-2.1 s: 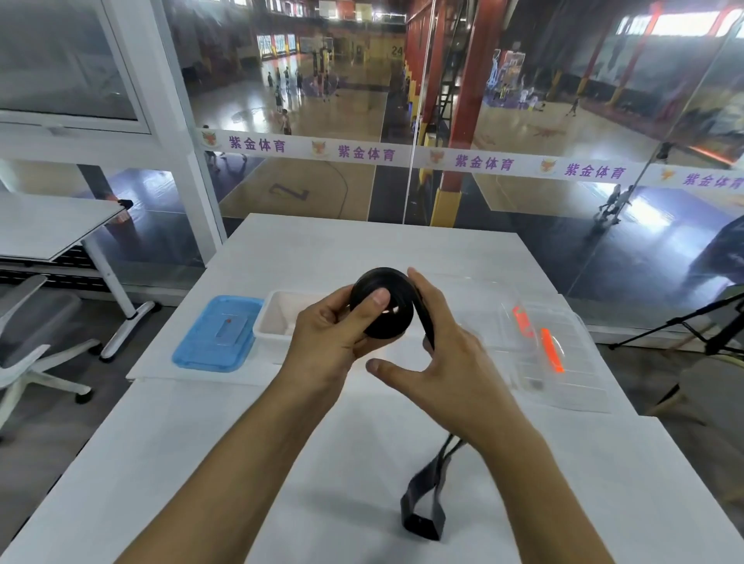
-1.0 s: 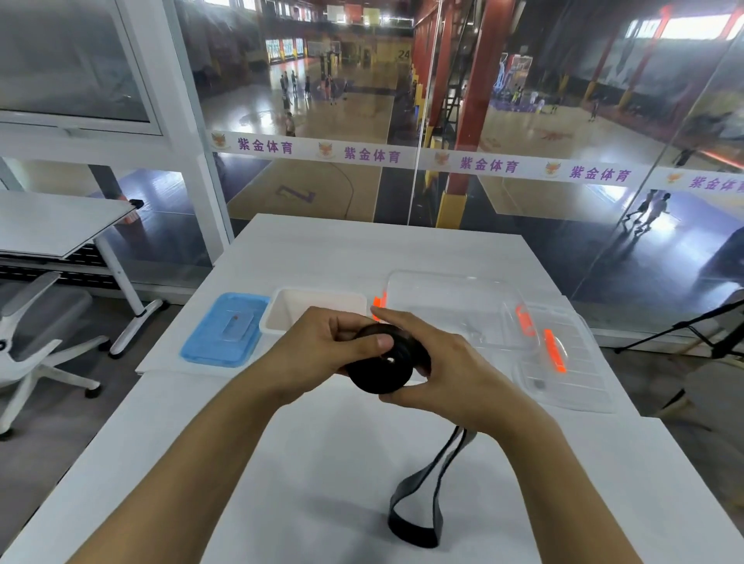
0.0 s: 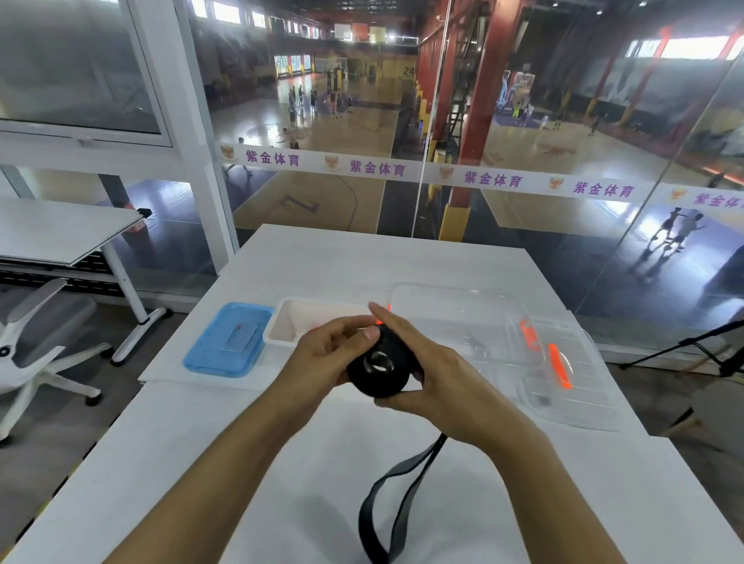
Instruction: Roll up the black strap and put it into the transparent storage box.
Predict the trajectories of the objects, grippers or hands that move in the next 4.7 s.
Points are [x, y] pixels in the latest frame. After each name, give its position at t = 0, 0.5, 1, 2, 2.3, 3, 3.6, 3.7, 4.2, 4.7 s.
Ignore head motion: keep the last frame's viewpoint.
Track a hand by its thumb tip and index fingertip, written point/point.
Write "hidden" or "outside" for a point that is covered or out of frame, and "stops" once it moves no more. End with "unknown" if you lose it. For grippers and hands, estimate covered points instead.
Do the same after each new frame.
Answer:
black strap: [379, 362] [384, 358] [369, 306] [365, 349] [358, 317] [378, 371] [377, 342] [374, 339] [375, 381] [368, 371]
left hand: [373, 330]/[383, 324] [385, 336]/[391, 327] [357, 287]/[359, 289] [371, 323]/[379, 316] [351, 288]/[359, 287] [381, 358]/[383, 347] [366, 332]/[366, 324] [365, 329]/[365, 326] [376, 360]/[380, 352] [367, 346]/[373, 344]
right hand: [378, 397]/[374, 305] [382, 395]/[388, 290] [356, 360]/[400, 290] [377, 392]/[370, 300] [363, 382]/[386, 291] [391, 412]/[370, 328] [370, 392]/[391, 301] [364, 388]/[396, 299] [382, 426]/[372, 334] [385, 421]/[382, 337]

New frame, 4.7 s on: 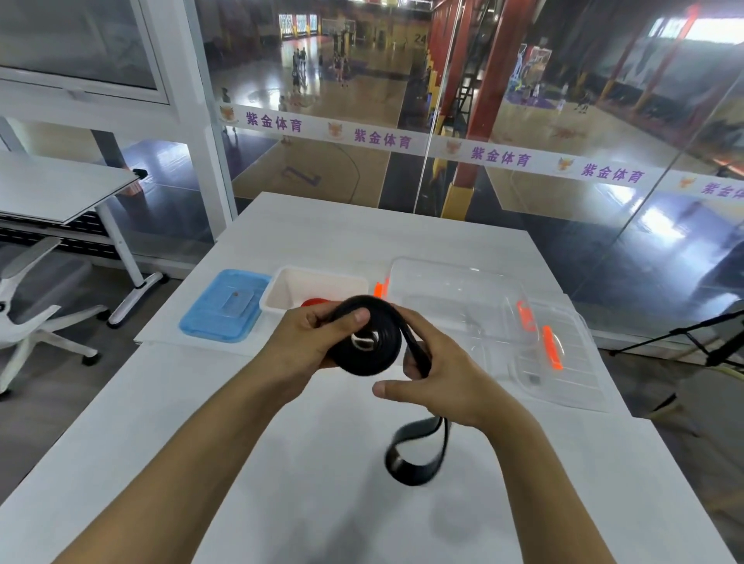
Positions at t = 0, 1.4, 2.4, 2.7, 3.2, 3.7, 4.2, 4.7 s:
black strap: [365, 336] [367, 328] [342, 338] [364, 338] [415, 327] [440, 321] [436, 340] [438, 335]
left hand: [365, 312]/[371, 310] [363, 305]/[367, 303] [320, 311]/[331, 320] [343, 308]/[353, 315] [416, 291]/[419, 302] [446, 302]/[430, 300] [438, 331]/[427, 328] [437, 320]/[433, 311]
right hand: [379, 386]/[381, 304] [355, 375]/[386, 284] [348, 367]/[348, 293] [359, 357]/[373, 295] [428, 302]/[433, 317] [455, 300]/[463, 300] [452, 319]/[454, 316] [456, 310]/[457, 304]

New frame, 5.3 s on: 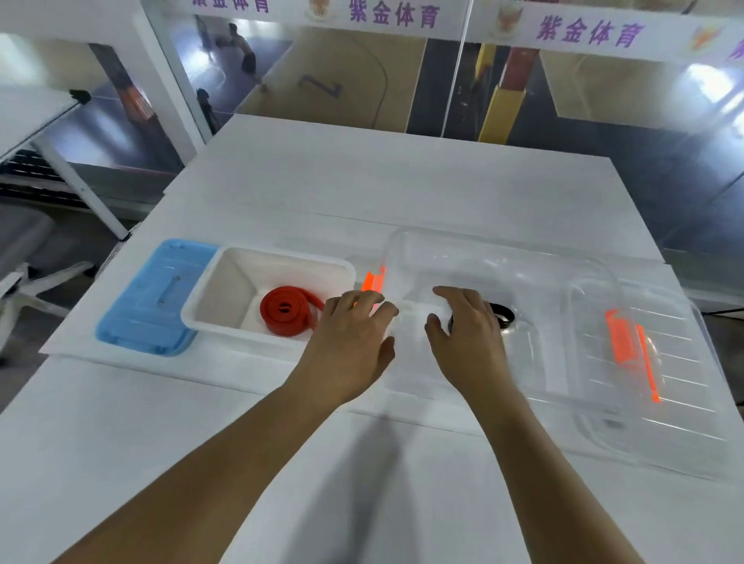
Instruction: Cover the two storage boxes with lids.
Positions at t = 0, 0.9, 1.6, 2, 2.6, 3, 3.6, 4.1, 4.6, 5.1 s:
blue lid with orange handle: [157, 297] [157, 297] [148, 292] [109, 253] [196, 356] [251, 324] [287, 301] [286, 303] [275, 295] [275, 295]
left hand: [385, 345]/[388, 320] [160, 386]/[164, 361] [103, 347]/[102, 342] outside outside/[10, 290] [110, 334]/[117, 311] [190, 307]/[186, 277] [189, 310]/[187, 281] [197, 310]/[202, 290] [283, 357]/[292, 334]
right hand: [433, 319]/[435, 291] [239, 354]/[237, 330] [243, 346]/[237, 328] [215, 318]/[223, 299] [256, 315]/[264, 301] [309, 318]/[325, 297] [330, 318]/[349, 286] [330, 314]/[350, 286] [303, 316]/[321, 287] [369, 361]/[383, 320]

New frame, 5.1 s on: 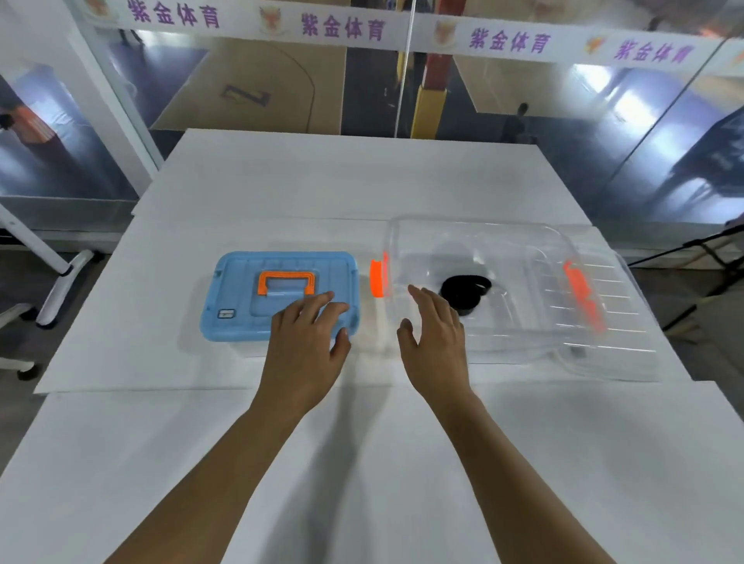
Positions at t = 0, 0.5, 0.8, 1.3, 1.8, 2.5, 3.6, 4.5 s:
transparent lid with orange handle: [587, 303] [587, 303] [587, 303] [587, 303] [674, 314] [592, 313] [466, 287] [469, 287]
left hand: [341, 331]/[342, 312] [527, 402]/[534, 389] [585, 408]/[590, 399] [558, 397]/[574, 379] [685, 350]/[695, 356] [611, 319]/[620, 326] [399, 305]/[391, 305] [404, 277]/[397, 286]
right hand: [407, 325]/[412, 290] [585, 389]/[586, 360] [638, 418]/[639, 393] [641, 427]/[652, 398] [664, 428]/[672, 408] [708, 376]/[683, 387] [596, 293]/[597, 281] [599, 278]/[600, 286]

